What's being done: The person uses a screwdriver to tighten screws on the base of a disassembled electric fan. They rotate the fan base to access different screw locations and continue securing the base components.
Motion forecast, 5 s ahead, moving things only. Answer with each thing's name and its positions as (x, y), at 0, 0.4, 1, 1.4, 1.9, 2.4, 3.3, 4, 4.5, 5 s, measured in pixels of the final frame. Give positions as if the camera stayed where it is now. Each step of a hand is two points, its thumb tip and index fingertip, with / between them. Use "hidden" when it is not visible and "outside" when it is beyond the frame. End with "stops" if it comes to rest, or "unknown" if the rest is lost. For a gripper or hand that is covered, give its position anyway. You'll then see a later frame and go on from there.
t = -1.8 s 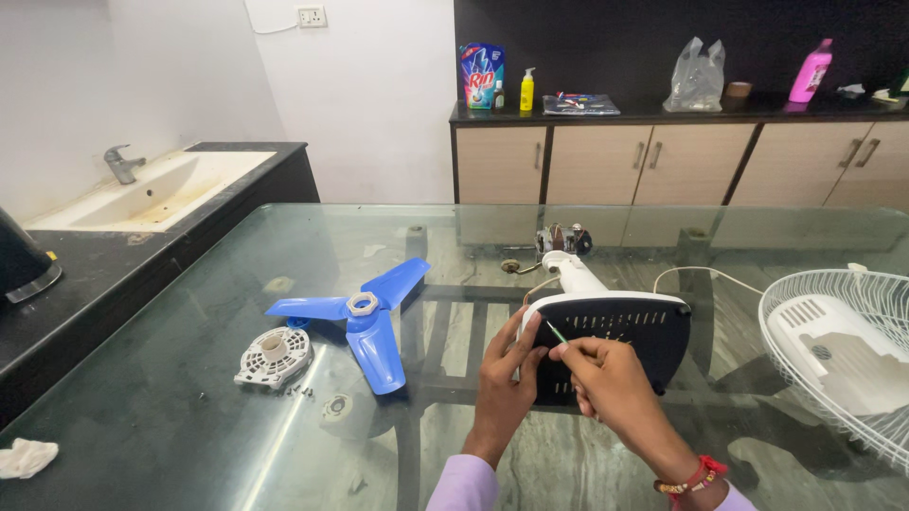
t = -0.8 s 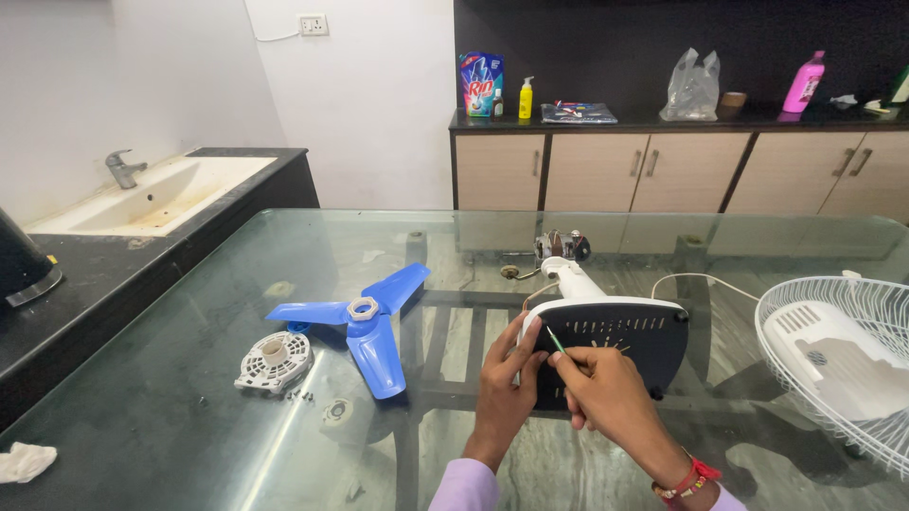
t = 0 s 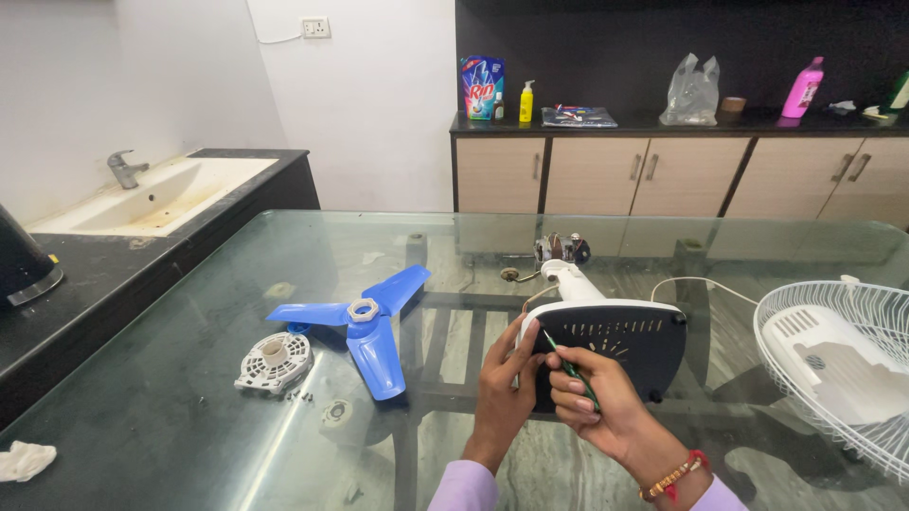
left hand: (535, 357)/(537, 319) (527, 356)/(531, 316) (532, 356)/(515, 310) (536, 353)/(519, 312) (533, 356)/(517, 311) (531, 357)/(518, 312) (530, 355)/(534, 317) stops
right hand: (564, 349)/(557, 366) (559, 346)/(537, 362) (564, 345)/(548, 363) (555, 349)/(532, 358) (552, 344)/(553, 362) (561, 347)/(546, 360) (563, 355)/(549, 375) (562, 352)/(544, 368) (559, 348)/(541, 362) (556, 345)/(544, 359)

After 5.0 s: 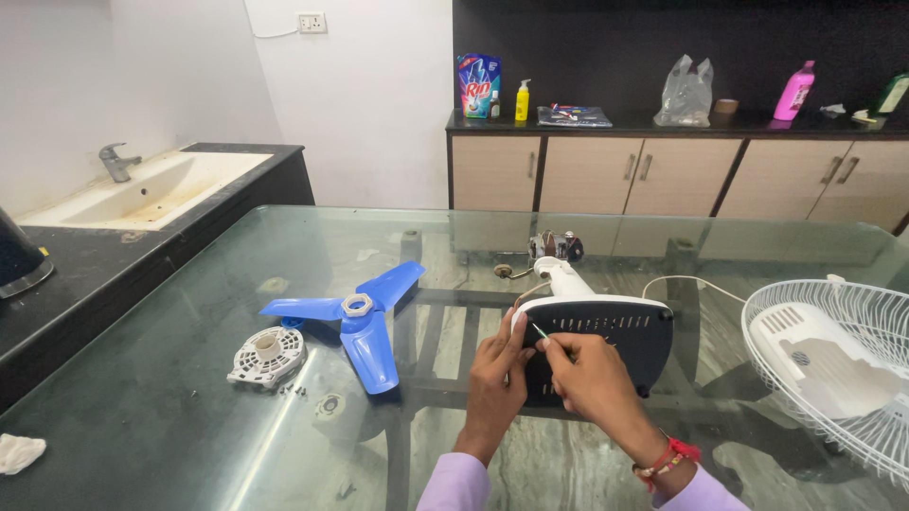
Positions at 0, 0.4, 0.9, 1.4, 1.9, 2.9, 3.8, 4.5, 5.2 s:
right hand: (547, 340)/(536, 353) (545, 344)/(547, 358) (549, 341)/(524, 353) (541, 348)/(546, 361) (556, 346)/(540, 362) (552, 338)/(537, 352) (548, 338)/(535, 352) (547, 350)/(547, 331) (544, 338)/(552, 337)

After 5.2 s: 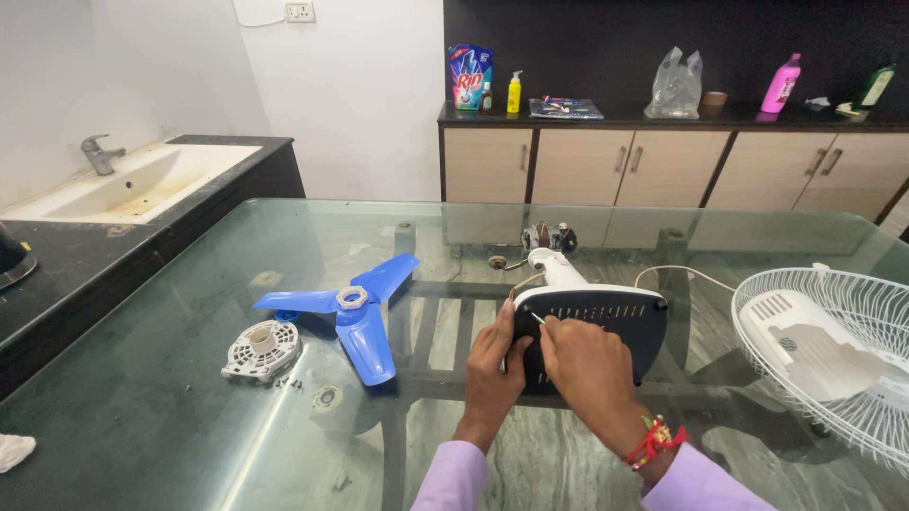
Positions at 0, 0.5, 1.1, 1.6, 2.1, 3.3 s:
green-handled screwdriver: (558, 336) (557, 342) (555, 334) (567, 326) (614, 309) (651, 317)
white fan body with black base: (584, 322) (583, 324) (580, 321) (579, 323) (580, 330) (565, 323)
left hand: (524, 340)/(509, 299) (522, 340)/(508, 298) (521, 339)/(506, 299) (522, 340)/(505, 300) (536, 333)/(525, 309) (497, 320)/(487, 310)
right hand: (542, 330)/(550, 329) (553, 327)/(549, 346) (553, 354)/(550, 328) (576, 343)/(558, 312) (614, 310)/(598, 276) (629, 297)/(616, 278)

